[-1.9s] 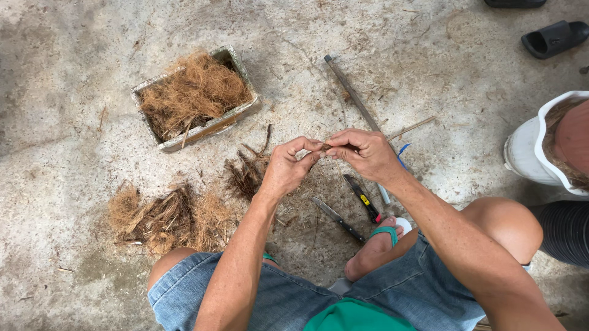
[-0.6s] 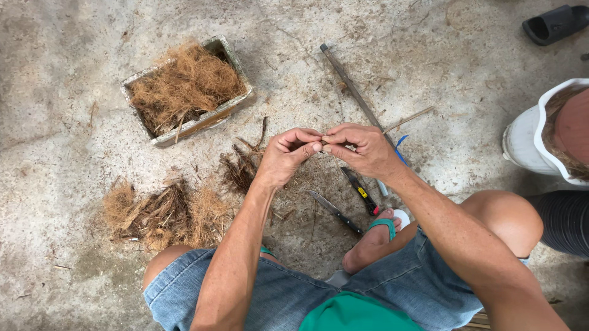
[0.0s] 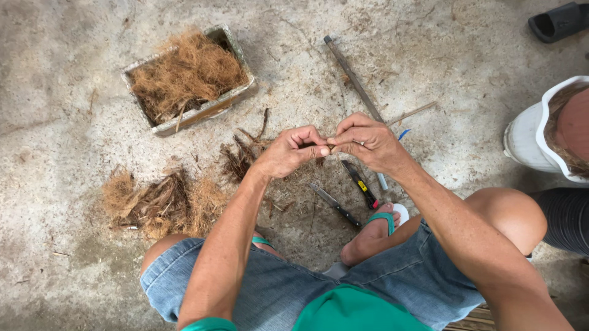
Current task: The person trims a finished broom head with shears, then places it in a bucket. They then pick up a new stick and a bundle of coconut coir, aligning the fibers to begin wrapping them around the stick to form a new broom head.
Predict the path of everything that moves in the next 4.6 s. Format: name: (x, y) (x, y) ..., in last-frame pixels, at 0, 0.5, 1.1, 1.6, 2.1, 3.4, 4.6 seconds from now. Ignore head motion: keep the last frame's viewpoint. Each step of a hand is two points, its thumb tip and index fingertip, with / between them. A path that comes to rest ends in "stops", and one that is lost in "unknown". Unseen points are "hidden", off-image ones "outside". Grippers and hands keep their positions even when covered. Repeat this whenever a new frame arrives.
small dark brown coir bundle: (329, 147) (329, 145) (326, 141) (326, 142) (325, 131) outside (16, 158)
left hand: (326, 151)/(325, 151) (328, 151)/(327, 143) (328, 146)/(336, 140) (329, 148)/(336, 140) (325, 127)/(333, 116) outside (27, 166)/(20, 156)
right hand: (337, 150)/(331, 143) (339, 152)/(332, 140) (334, 146)/(328, 132) (334, 146)/(329, 133) (335, 130)/(329, 107) (247, 203)/(248, 199) (221, 191)/(218, 188)

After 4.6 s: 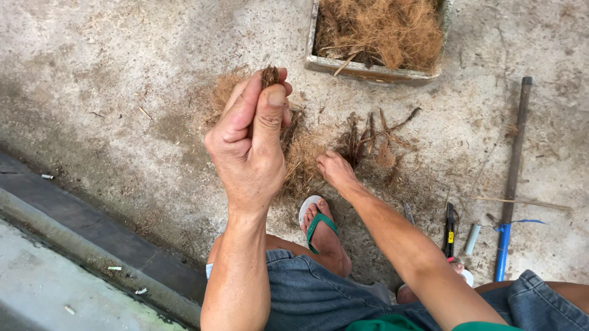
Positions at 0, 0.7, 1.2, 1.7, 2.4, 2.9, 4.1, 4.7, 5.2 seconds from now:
small dark brown coir bundle: (270, 77) (472, 131) (543, 181) (558, 242) (457, 197) (514, 220) (536, 221) (548, 253) (524, 213)
tuft of light brown coir fibers: (311, 158) (402, 204) (520, 243) (566, 285) outside (496, 274) (524, 291) hidden hidden
left hand: (276, 95)/(272, 75) (466, 153)/(462, 126) (549, 192)/(538, 183) (570, 253)/(537, 245) (456, 204)/(447, 197) (515, 219)/(508, 219) (543, 231)/(536, 200) (560, 275)/(545, 230) (525, 219)/(521, 208)
right hand: (318, 165)/(316, 159) (403, 209)/(409, 188) (534, 242)/(527, 231) (584, 286)/(577, 267) outside (529, 306)/(501, 252) outside/(538, 278) outside/(562, 271) outside/(567, 296)

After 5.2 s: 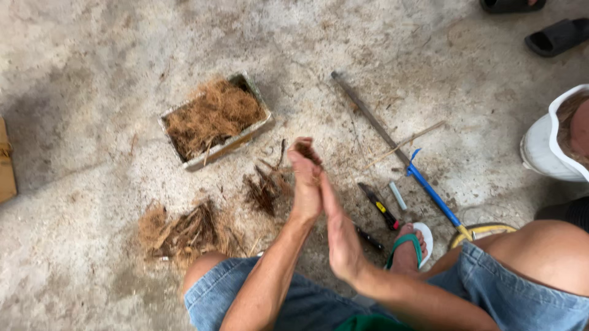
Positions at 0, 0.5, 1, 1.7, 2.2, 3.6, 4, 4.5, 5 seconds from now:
small dark brown coir bundle: (306, 151) (306, 158) (320, 160) (336, 172) (316, 170) (340, 167) (345, 155) (347, 160) (348, 167)
tuft of light brown coir fibers: hidden (325, 190) (339, 189) (360, 187) hidden (357, 136) (373, 133) (370, 129) (352, 134)
left hand: (293, 155)/(316, 148) (292, 166)/(312, 150) (315, 166)/(326, 156) (343, 173)/(342, 163) (324, 157)/(331, 177) (336, 174)/(345, 170) (336, 156)/(349, 164) (343, 164)/(350, 168) (347, 169)/(354, 170)
right hand: (339, 221)/(327, 178) (335, 191)/(324, 182) (362, 207)/(339, 166) (398, 163)/(373, 130) (373, 169)/(347, 140) (357, 170)/(352, 157) (359, 166)/(361, 153) (360, 160)/(360, 149) (355, 168)/(352, 157)

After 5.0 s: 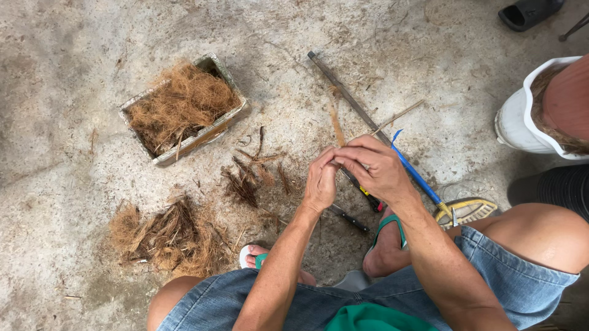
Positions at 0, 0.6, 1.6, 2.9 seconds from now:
small dark brown coir bundle: (333, 161) (333, 158) (332, 164) (346, 158)
tuft of light brown coir fibers: (337, 127) (337, 133) (335, 138) (368, 123)
left hand: (332, 162)/(339, 163) (339, 165)/(339, 153) (342, 169)/(336, 164) (343, 166)/(342, 152)
right hand: (341, 162)/(338, 150) (347, 160)/(344, 151) (341, 167)/(341, 157) (369, 154)/(363, 135)

